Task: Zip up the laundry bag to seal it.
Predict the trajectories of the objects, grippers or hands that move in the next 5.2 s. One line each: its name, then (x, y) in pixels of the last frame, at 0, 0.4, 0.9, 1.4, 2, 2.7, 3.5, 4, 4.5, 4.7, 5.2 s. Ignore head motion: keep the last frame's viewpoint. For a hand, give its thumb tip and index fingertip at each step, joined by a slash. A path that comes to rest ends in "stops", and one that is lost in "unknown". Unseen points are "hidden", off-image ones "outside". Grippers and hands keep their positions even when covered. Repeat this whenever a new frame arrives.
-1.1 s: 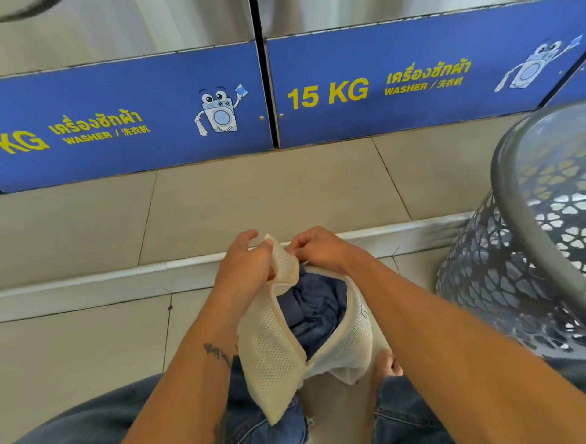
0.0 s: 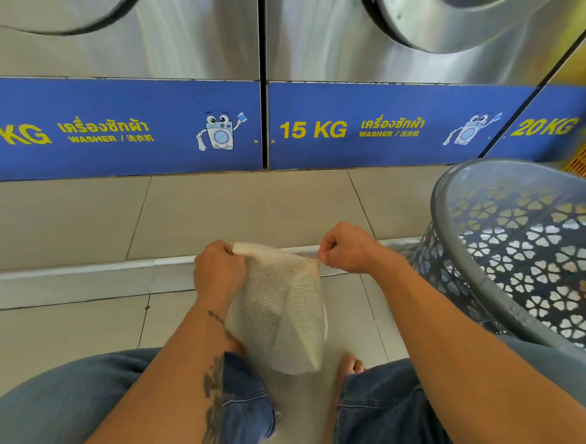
white mesh laundry bag: (279, 307) (283, 336) (268, 336) (260, 325) (253, 323) (255, 320) (253, 325) stops
left hand: (232, 258)/(240, 256) (279, 300)/(289, 284) (247, 286)/(252, 281) (271, 333)/(269, 341) (251, 326)/(245, 318) (271, 321)/(257, 305) (284, 353)/(272, 317) (288, 340)/(280, 320) (284, 314)/(287, 331) (283, 317)/(284, 331) (283, 323)/(285, 340)
right hand: (328, 256)/(322, 262) (321, 292)/(315, 294) (307, 335)/(301, 324) (288, 356)/(282, 353) (278, 369)/(272, 363) (287, 361)/(283, 366) (300, 330)/(295, 333) (292, 354)/(298, 343) (300, 349)/(286, 333) (295, 351)/(282, 335) (297, 352)/(283, 347)

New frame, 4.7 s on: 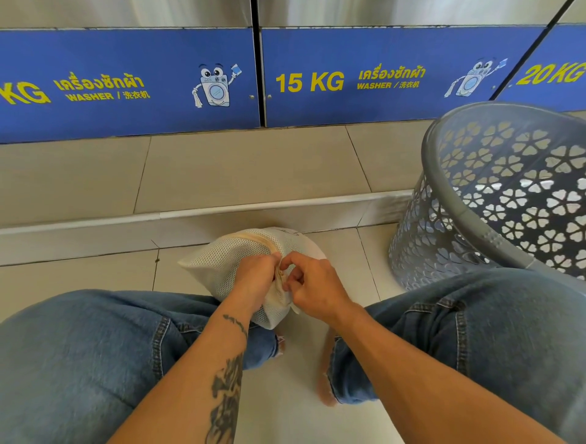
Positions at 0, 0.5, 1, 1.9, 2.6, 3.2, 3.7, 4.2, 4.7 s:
white mesh laundry bag: (255, 265) (255, 265) (255, 265) (256, 265) (257, 260) (268, 256) (268, 302) (266, 294) (276, 231)
left hand: (281, 257)/(282, 270) (281, 263)/(283, 279) (277, 260)/(281, 270) (269, 259)/(273, 270) (258, 249)/(266, 253) (264, 222)/(275, 228) (235, 294)/(204, 272) (252, 293)/(217, 274) (233, 217)/(236, 205)
right hand: (292, 284)/(279, 271) (294, 286)/(281, 282) (290, 287)/(277, 277) (282, 296)/(274, 284) (284, 293)/(286, 270) (311, 284)/(307, 261) (309, 274)/(334, 259) (283, 280)/(310, 258) (307, 210)/(322, 175)

